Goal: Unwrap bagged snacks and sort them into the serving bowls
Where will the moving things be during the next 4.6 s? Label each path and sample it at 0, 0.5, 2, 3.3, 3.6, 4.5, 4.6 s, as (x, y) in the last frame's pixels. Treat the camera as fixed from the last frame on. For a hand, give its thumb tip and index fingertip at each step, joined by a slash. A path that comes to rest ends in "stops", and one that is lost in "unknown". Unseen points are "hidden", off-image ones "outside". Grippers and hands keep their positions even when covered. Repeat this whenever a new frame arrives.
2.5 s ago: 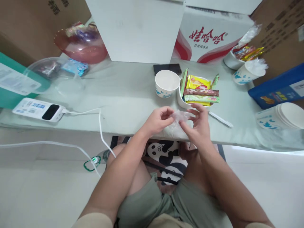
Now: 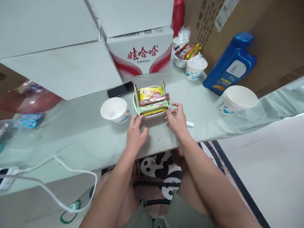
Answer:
white bowl of wafer snacks: (152, 102) (182, 95) (187, 70) (187, 74) stops
left hand: (144, 127)/(146, 116) (171, 107)/(171, 108) (188, 83)/(187, 84) (185, 56)/(184, 52) (188, 57)/(184, 56) (185, 84)/(188, 73) (185, 84)/(187, 71)
right hand: (167, 110)/(171, 105) (197, 104)/(201, 103) (200, 99)/(200, 99) unknown

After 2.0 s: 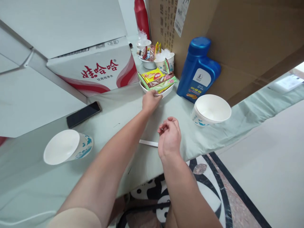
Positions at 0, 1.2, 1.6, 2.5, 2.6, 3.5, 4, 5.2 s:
left hand: (160, 97)/(159, 98) (155, 67)/(153, 63) (156, 68)/(151, 68) (158, 98)/(160, 86) (158, 98)/(158, 83) unknown

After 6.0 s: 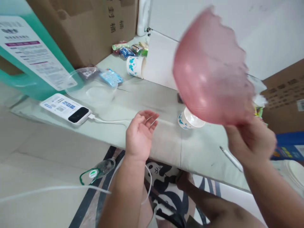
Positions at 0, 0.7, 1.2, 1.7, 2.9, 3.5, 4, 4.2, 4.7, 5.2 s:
pink translucent bowl: (211, 73) (222, 122) stops
blue snack packets: (111, 78) (111, 78) (111, 78) (111, 81) (219, 147) (217, 148) (202, 144) (202, 143) (204, 143) (204, 146)
clear plastic wrap: (111, 78) (111, 78) (111, 78) (112, 81) (214, 144) (213, 147) (198, 142) stops
white utility knife: (232, 158) (232, 158) (232, 158) (232, 158) (232, 158) (232, 158) (231, 153) (241, 156) (210, 158) (228, 156)
left hand: (146, 116)/(150, 113) (198, 129)/(195, 129) (154, 118)/(157, 114) (118, 114)/(123, 107) (231, 147)/(205, 124) (222, 160)/(222, 152) (204, 149)/(201, 137) (202, 147)/(200, 138) (202, 149)/(198, 131) (201, 150)/(200, 131)
right hand: (222, 124)/(220, 119) (226, 143)/(223, 141) (189, 130)/(184, 127) (110, 90)/(110, 82) (229, 155)/(215, 147) (220, 155)/(211, 147) (236, 159)/(235, 155) (239, 161)/(233, 160) (213, 163)/(210, 172) (233, 162)/(230, 156)

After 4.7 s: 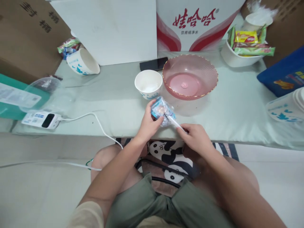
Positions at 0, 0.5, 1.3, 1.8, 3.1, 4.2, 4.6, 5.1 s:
blue snack packets: (163, 111) (161, 113) (168, 119) (168, 119) (172, 123) (218, 108) (181, 83) (181, 83)
clear plastic wrap: (163, 111) (162, 112) (177, 119) (176, 130) (154, 132) (126, 127) (113, 132) (152, 158)
white utility knife: (175, 123) (202, 115) (211, 116) stops
left hand: (164, 117)/(156, 100) (162, 119)/(156, 100) (150, 111)/(147, 105) (147, 113)/(146, 110) (152, 110)/(154, 114) (103, 103)/(103, 106) (102, 102)/(103, 107) (151, 158)/(147, 156)
right hand: (177, 127)/(179, 136) (208, 119)/(207, 114) (195, 124)/(193, 110) (180, 143)/(175, 144) (173, 119)/(165, 113) (214, 109)/(221, 105) (187, 89)/(190, 75) (162, 146)/(166, 111)

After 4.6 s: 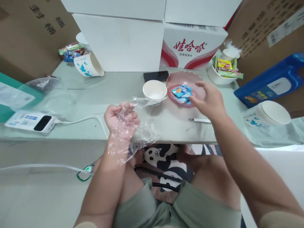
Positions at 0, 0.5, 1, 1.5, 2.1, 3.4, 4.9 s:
clear plastic wrap: (129, 132) (168, 153) (164, 135) (169, 126) (178, 127) (180, 136) (176, 127)
left hand: (121, 105)/(123, 109) (175, 148)/(164, 151) (138, 104)/(126, 99) (150, 116)/(142, 98) (158, 121)/(153, 113) (159, 116)/(158, 116) (146, 102)/(147, 111)
right hand: (189, 98)/(191, 88) (173, 144)/(172, 115) (196, 117)/(192, 124) (194, 117)/(190, 123) (208, 113)/(200, 117) (210, 112)/(202, 113) (215, 120)/(215, 126)

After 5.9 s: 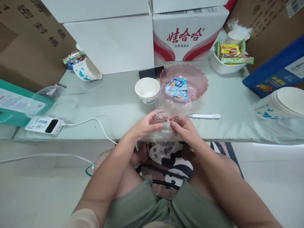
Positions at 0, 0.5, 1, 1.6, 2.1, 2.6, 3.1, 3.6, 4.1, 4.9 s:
clear plastic wrap: (167, 120) (171, 134) (169, 125) (170, 124) (168, 119) (172, 118) (172, 121) (168, 125) (169, 126) (211, 103)
left hand: (163, 123)/(163, 114) (157, 116)/(160, 121) (165, 124)/(163, 113) (160, 117)/(160, 115) (162, 117)/(157, 106) (171, 122)/(172, 119) (172, 120)/(169, 118) (170, 121)/(166, 115) (168, 126)/(168, 116) (162, 115)/(158, 113)
right hand: (169, 121)/(169, 121) (186, 121)/(178, 127) (173, 121)/(176, 121) (183, 117)/(180, 119) (173, 125)/(175, 116) (173, 124)/(173, 124) (173, 122)/(171, 121) (170, 124)/(171, 122) (173, 120)/(172, 120) (209, 105)/(212, 110)

